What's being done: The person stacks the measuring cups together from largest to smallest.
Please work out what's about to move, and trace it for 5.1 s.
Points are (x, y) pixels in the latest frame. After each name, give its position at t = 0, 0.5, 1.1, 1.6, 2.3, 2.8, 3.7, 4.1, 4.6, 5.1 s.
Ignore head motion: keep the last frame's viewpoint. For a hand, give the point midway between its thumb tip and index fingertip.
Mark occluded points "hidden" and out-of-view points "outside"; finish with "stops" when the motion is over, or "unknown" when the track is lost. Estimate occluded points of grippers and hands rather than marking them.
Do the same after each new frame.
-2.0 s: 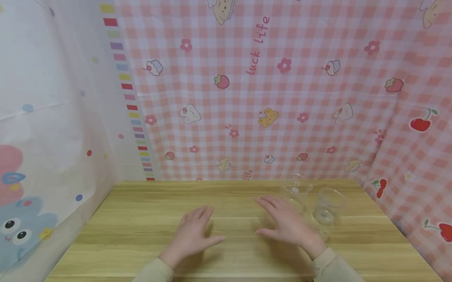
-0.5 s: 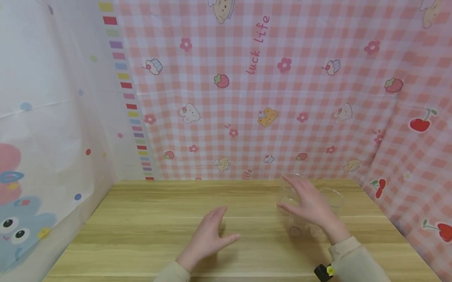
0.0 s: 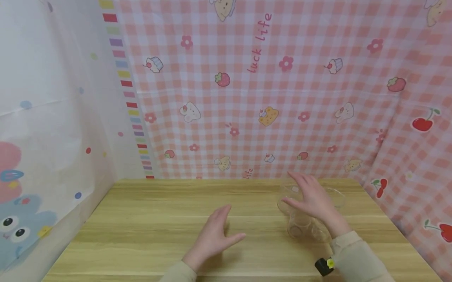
large clear measuring beaker: (296, 193) (296, 193) (296, 193) (296, 193) (296, 193) (295, 193) (279, 194) (269, 197) (258, 203) (250, 208)
right hand: (282, 183) (285, 180) (286, 180) (284, 179) (284, 179) (285, 180) (272, 181) (263, 185) (253, 190) (246, 196)

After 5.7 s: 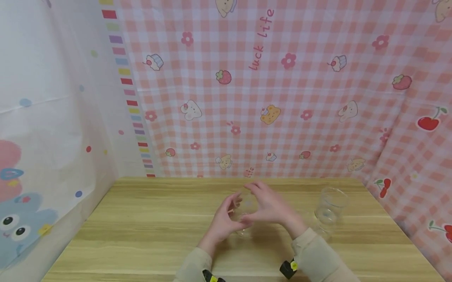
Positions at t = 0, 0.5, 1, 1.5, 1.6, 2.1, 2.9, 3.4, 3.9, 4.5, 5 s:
right hand: (241, 198) (238, 200) (237, 201) (237, 200) (238, 200) (244, 198) (254, 198) (265, 199) (277, 198) (292, 197) (306, 194)

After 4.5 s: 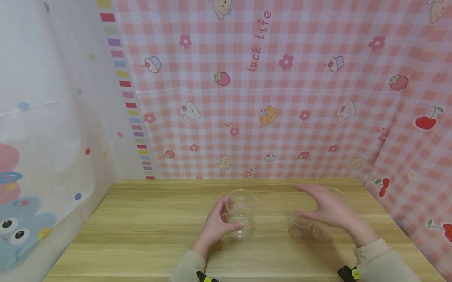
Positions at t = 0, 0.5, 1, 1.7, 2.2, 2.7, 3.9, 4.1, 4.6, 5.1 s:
right hand: (292, 197) (305, 194) (311, 191) (315, 191) (315, 194) (318, 196) (319, 196) (319, 196) (319, 195) (316, 191)

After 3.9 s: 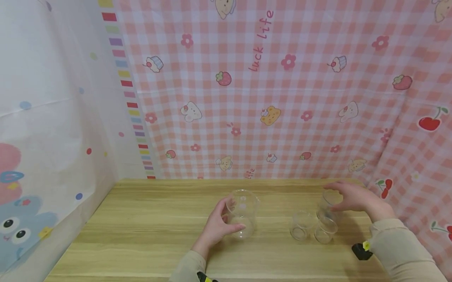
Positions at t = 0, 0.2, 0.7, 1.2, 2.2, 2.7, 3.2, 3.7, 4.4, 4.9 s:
medium clear measuring beaker: (332, 207) (332, 206) (333, 205) (331, 201) (322, 196) (317, 193) (309, 192) (299, 191) (289, 191) (284, 190)
right hand: (321, 197) (321, 197) (321, 196) (318, 192) (313, 185) (309, 183) (301, 182) (294, 182) (284, 183) (278, 183)

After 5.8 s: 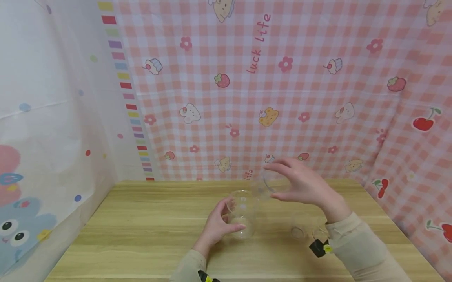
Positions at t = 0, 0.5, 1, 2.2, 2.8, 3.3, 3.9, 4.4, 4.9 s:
medium clear measuring beaker: (268, 185) (258, 188) (251, 195) (245, 204) (243, 208) (242, 211) (241, 213) stops
right hand: (265, 181) (255, 183) (247, 188) (240, 196) (237, 199) (235, 201) (233, 204) stops

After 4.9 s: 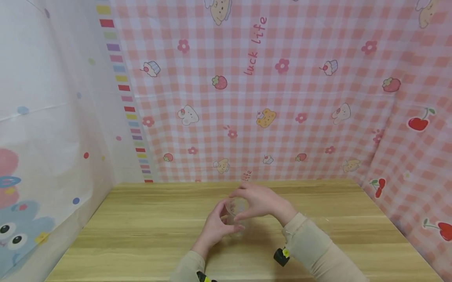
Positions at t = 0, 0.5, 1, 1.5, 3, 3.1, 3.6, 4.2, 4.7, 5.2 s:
right hand: (231, 205) (231, 205) (231, 205) (232, 205) (231, 207) (231, 207) (232, 206) (236, 202) (245, 200) (254, 198)

